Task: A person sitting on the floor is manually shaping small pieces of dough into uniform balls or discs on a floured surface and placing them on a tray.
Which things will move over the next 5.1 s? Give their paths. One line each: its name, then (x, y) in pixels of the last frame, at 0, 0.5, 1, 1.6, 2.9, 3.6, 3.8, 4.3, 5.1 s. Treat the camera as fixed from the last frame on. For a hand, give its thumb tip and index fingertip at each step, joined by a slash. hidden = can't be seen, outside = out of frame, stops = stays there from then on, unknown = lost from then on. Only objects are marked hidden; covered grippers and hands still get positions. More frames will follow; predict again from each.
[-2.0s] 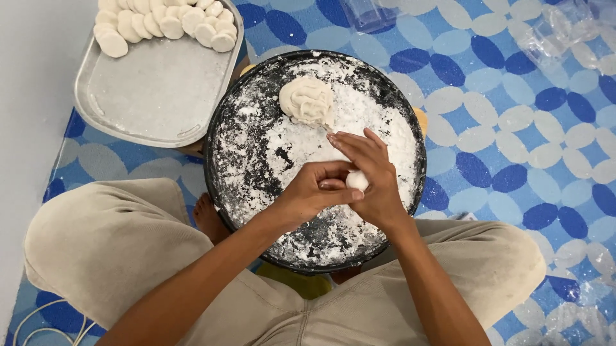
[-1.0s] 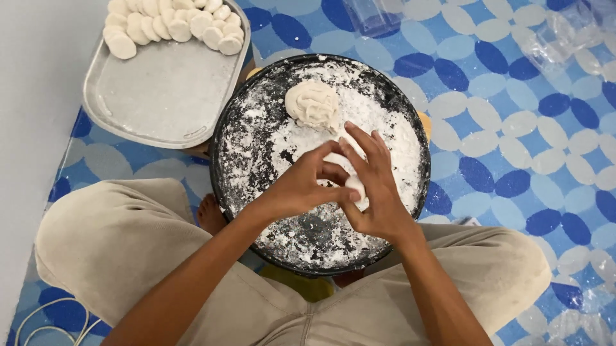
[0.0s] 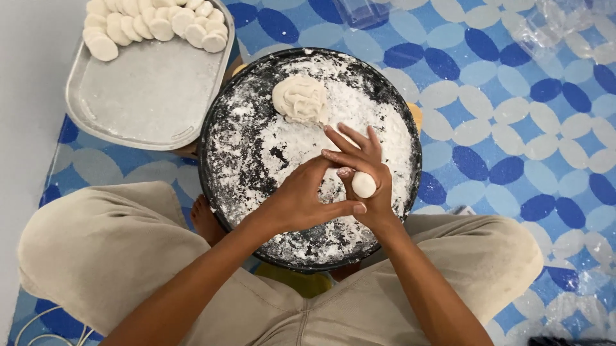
small white dough piece: (364, 185) (343, 179) (330, 166) (321, 166) (326, 178) (331, 174) (329, 174) (335, 178) (340, 174)
left hand: (355, 208)/(345, 171) (342, 179)/(350, 179) (328, 175)/(331, 158) (323, 164)/(324, 159) (329, 185)/(316, 168) (331, 175)/(324, 166) (328, 174)/(322, 168) (336, 181)/(326, 170) (336, 176)/(334, 167)
right hand: (333, 170)/(319, 149) (325, 177)/(336, 125) (324, 178)/(324, 141) (317, 180)/(332, 157) (338, 159)/(337, 193) (340, 154)/(335, 191) (340, 158)/(332, 193) (341, 152)/(344, 197) (349, 154)/(331, 187)

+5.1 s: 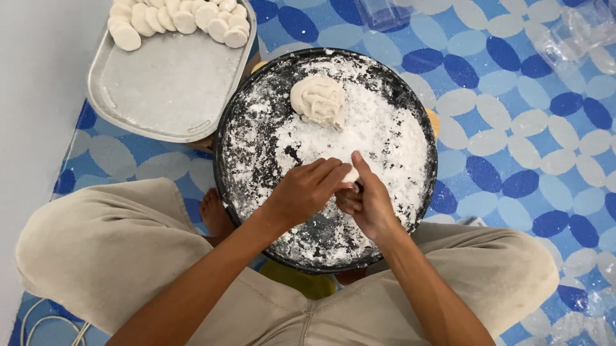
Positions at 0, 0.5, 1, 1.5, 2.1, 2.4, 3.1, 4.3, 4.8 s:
small white dough piece: (351, 176) (350, 180) (343, 179) (354, 183) (353, 181) (345, 178) (344, 177) (328, 174) (340, 181)
left hand: (347, 178)/(346, 168) (345, 181)/(346, 172) (336, 172)/(337, 172) (347, 183)/(350, 183) (344, 185)/(345, 183) (342, 179)/(341, 169) (335, 177)/(336, 177) (318, 166)/(322, 159) (327, 219)/(339, 185)
right hand: (361, 156)/(341, 189) (364, 159)/(327, 184) (352, 161)/(342, 193) (356, 154)/(335, 182) (361, 152)/(337, 195) (349, 157)/(344, 188) (350, 166)/(351, 175) (338, 177)/(340, 171) (349, 196)/(341, 165)

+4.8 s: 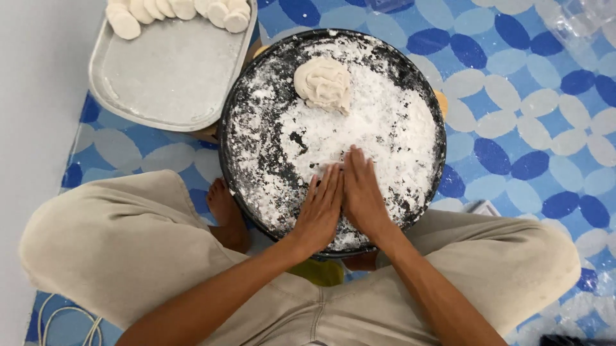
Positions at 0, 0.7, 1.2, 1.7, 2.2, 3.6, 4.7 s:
small white dough piece: (344, 169) (323, 165) (325, 164) (329, 154) (334, 148) (328, 164) (323, 158)
left hand: (330, 208)/(342, 173) (311, 187)/(315, 147) (251, 149)/(224, 123) (257, 151)/(233, 127) (260, 150)/(240, 130) (265, 149)/(248, 134) (269, 148)/(255, 134)
right hand: (353, 185)/(345, 152) (304, 190)/(335, 155) (283, 198)/(317, 161) (287, 174)/(316, 134) (290, 151)/(335, 120) (283, 190)/(314, 161) (276, 182)/(306, 137)

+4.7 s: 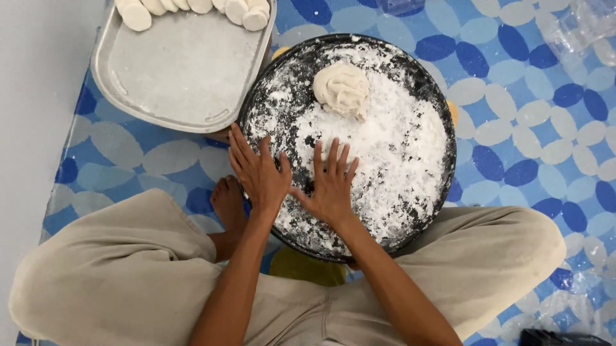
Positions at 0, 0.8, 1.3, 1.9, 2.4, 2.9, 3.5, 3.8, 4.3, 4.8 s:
small white dough piece: (336, 165) (333, 164) (339, 150) (337, 158) (337, 153) (338, 152) (335, 158) (336, 152) stops
left hand: (281, 153)/(267, 139) (276, 150)/(265, 135) (280, 148)/(266, 135) (283, 146)/(267, 135) (284, 145)/(265, 136) (282, 146)/(265, 134) (326, 175)/(330, 148) (328, 178)/(328, 147) (327, 175)/(324, 147) (325, 174)/(326, 147)
right hand: (288, 189)/(318, 143) (304, 181)/(319, 148) (300, 163)/(322, 123) (296, 182)/(320, 149) (293, 169)/(322, 131) (291, 170)/(317, 127) (333, 183)/(343, 150) (321, 155)/(352, 129) (321, 156)/(356, 130) (330, 162)/(362, 133)

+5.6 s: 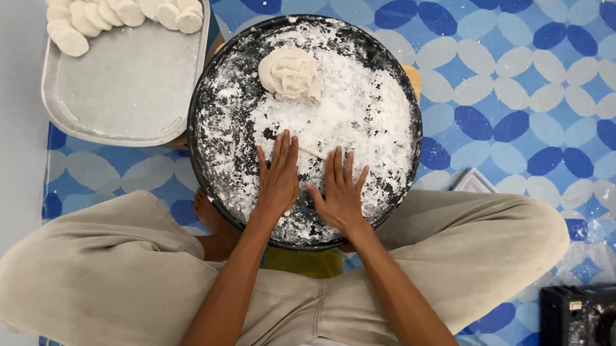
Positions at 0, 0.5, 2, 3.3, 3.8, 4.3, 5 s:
small white dough piece: (313, 152) (303, 141) (322, 140) (319, 137) (317, 147) (317, 146) (317, 141)
left hand: (294, 167)/(296, 137) (291, 169)/(293, 138) (234, 151)/(200, 135) stops
right hand: (308, 182)/(329, 153) (293, 150)/(308, 116) (285, 154)/(313, 113) (260, 160)/(291, 117) (261, 189)/(285, 142) (263, 184)/(279, 141) (262, 171)/(284, 128)

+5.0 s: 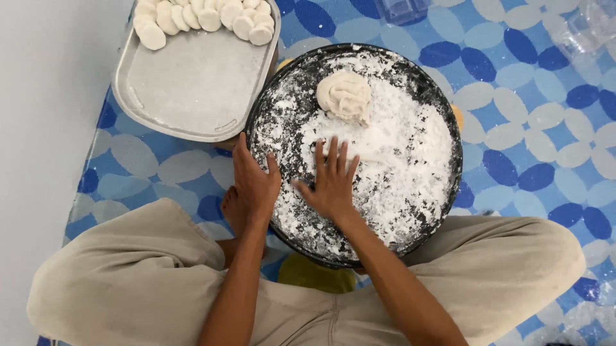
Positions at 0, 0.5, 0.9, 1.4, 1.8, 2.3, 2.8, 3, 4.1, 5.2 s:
small white dough piece: (348, 159) (348, 168) (347, 158) (346, 157) (347, 161) (347, 164) (346, 166) (353, 163) (353, 143) (348, 146)
right hand: (293, 180)/(318, 142) (287, 184)/(316, 151) (286, 173)/(310, 136) (312, 184)/(345, 152) (312, 197)/(339, 158) (318, 203)/(352, 164) (322, 198)/(355, 159) (328, 184)/(355, 149) (320, 162)/(350, 128) (302, 170)/(332, 131)

